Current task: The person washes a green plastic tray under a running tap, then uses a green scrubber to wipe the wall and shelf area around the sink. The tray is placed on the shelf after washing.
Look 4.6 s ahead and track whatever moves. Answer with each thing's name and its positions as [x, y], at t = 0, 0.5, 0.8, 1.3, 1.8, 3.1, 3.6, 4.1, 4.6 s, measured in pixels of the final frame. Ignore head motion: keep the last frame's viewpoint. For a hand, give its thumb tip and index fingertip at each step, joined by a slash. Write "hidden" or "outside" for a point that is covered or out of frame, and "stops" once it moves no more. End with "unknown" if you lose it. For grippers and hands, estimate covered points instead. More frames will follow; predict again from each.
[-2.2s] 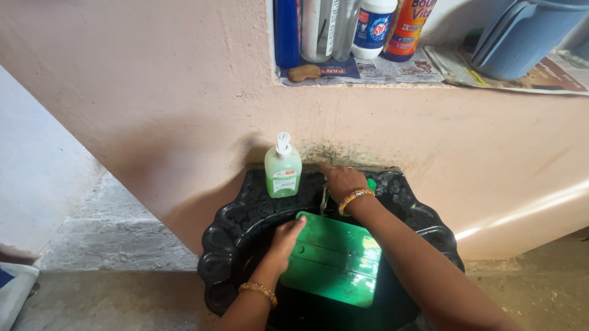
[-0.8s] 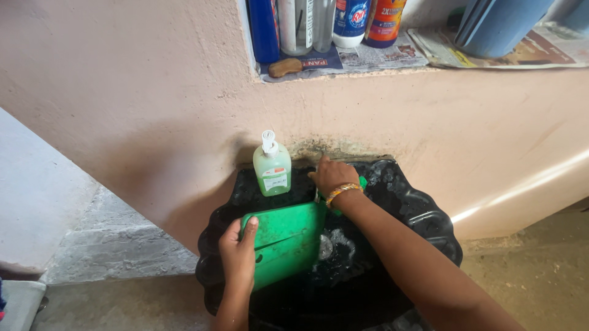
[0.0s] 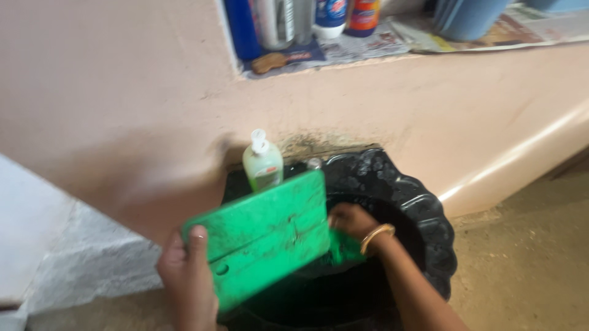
green plastic tray: [260, 239] [290, 244] [314, 231] [325, 229] [340, 210] [459, 40] [453, 39] [450, 50] [450, 50]
blue plastic mug: [469, 17] [469, 17] [469, 17] [469, 17] [469, 17] outside outside [469, 11] [469, 11]
left hand: [205, 230]/[208, 232] [248, 237]/[248, 229] [260, 217]/[264, 214] [272, 226]/[272, 210] [303, 232]/[288, 214] [431, 28]/[425, 35] [418, 31]/[405, 16] [429, 54]/[445, 31] [294, 209]/[296, 202]
right hand: [326, 223]/[326, 219] [353, 222]/[345, 216] [371, 224]/[359, 217] [386, 221]/[372, 221] [402, 196]/[385, 196] outside outside outside [349, 265]/[326, 253]

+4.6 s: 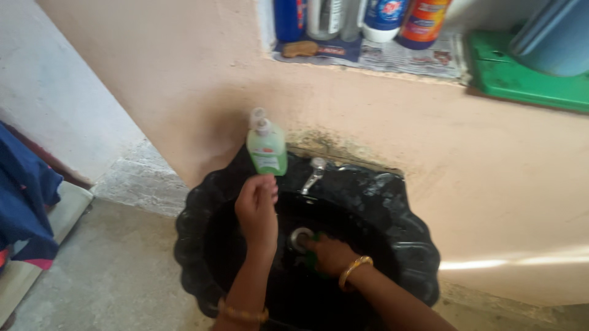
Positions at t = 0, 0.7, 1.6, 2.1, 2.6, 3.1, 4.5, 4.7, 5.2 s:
green mesh scrubber: [313, 252] [347, 227] [432, 198] [428, 200] [421, 192] [428, 186] [427, 202] [424, 198] [464, 207]
left hand: [267, 183]/[273, 178] [307, 202]/[312, 197] [445, 142]/[475, 127] [439, 142]/[465, 129] [431, 142]/[459, 130] [436, 142]/[468, 130] [502, 145]/[537, 130] [500, 148]/[534, 133] [507, 148]/[539, 134]
right hand: [316, 263]/[302, 242] [353, 242]/[354, 222] [436, 189]/[434, 184] [436, 197]/[434, 193] [429, 199]/[432, 197] [432, 191]/[432, 188] [431, 205]/[426, 207] [435, 202]/[439, 200] [460, 201]/[460, 201]

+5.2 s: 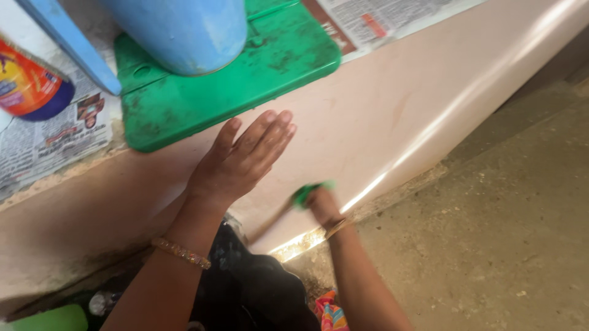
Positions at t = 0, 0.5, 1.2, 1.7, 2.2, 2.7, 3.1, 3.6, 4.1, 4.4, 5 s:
green mesh scrubber: [310, 194] [365, 151] [342, 178] [353, 173] [344, 178] [317, 170] [312, 172] [405, 140] [412, 74] [383, 155] [432, 110]
left hand: [277, 149]/[292, 120] [278, 146]/[293, 118] [278, 144]/[294, 119] [278, 145]/[296, 121] [279, 144]/[297, 121] [281, 146]/[302, 122] [281, 154]/[299, 126] [289, 171]/[297, 129] [288, 164]/[297, 131] [290, 157]/[301, 125] [294, 157]/[309, 125]
right hand: [305, 189]/[303, 192] [348, 162]/[364, 143] [339, 176]/[347, 170] [342, 176]/[350, 167] [333, 188]/[350, 170] [296, 201]/[311, 167] [298, 197]/[291, 174] [358, 131]/[386, 123] [347, 118]/[386, 80] [344, 144]/[373, 132] [411, 112]/[447, 88]

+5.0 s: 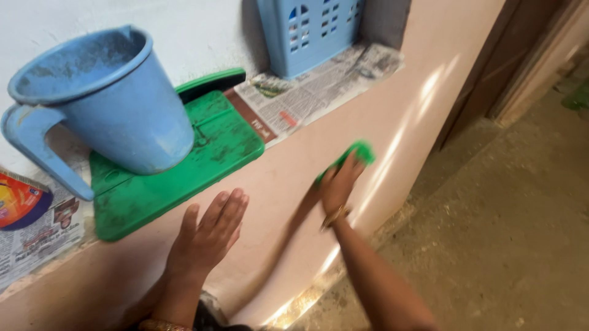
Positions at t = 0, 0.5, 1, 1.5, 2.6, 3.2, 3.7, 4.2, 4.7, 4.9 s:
green mesh scrubber: [350, 161] [413, 94] [412, 86] [412, 98] outside outside outside outside outside outside
left hand: [237, 223]/[242, 196] [350, 158]/[359, 127] [349, 153]/[353, 125] [355, 151]/[356, 124] [424, 120]/[442, 90] outside outside outside outside outside
right hand: [335, 165]/[356, 143] [394, 106]/[414, 91] [385, 105]/[408, 87] [387, 118]/[411, 94] [430, 35]/outside outside [440, 22]/outside outside outside outside

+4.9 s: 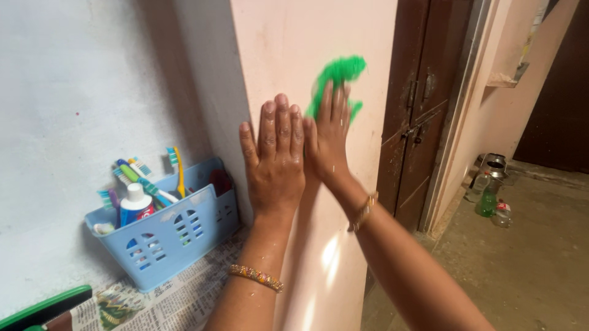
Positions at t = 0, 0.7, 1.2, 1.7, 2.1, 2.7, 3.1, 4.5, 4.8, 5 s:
green mesh scrubber: [335, 89] [348, 60] [360, 155] [400, 5] [369, 151] [396, 85] [386, 137] [366, 193] [365, 177] [357, 105]
left hand: [296, 140]/[295, 104] [296, 143]/[296, 103] [332, 122]/[330, 80] [344, 122]/[336, 79] [335, 123]/[329, 81] [337, 123]/[330, 81] [339, 122]/[333, 81] [337, 128]/[335, 89] stops
right hand: [307, 119]/[331, 86] [314, 91]/[343, 51] [332, 189]/[353, 151] [361, 39]/outside [346, 184]/[365, 150] [362, 116]/[388, 83] [357, 167]/[380, 131] [349, 226]/[360, 196] [350, 206]/[354, 172] [337, 145]/[348, 106]

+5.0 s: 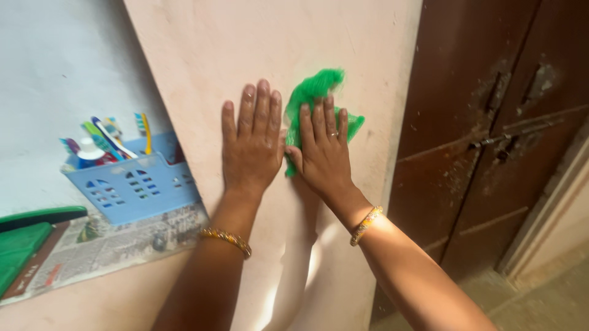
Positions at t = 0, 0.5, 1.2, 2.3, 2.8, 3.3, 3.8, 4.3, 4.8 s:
green mesh scrubber: [319, 110] [334, 233] [349, 238] [380, 190] [387, 231] [397, 187] [394, 224] [393, 234] [396, 230]
right hand: [287, 150]/[307, 110] [312, 256]/[323, 229] [326, 238]/[358, 227] [393, 179]/[383, 185] [402, 214]/[391, 223] [398, 176]/[396, 176] [393, 209]/[394, 217] [395, 216]/[394, 222] [395, 213]/[393, 222]

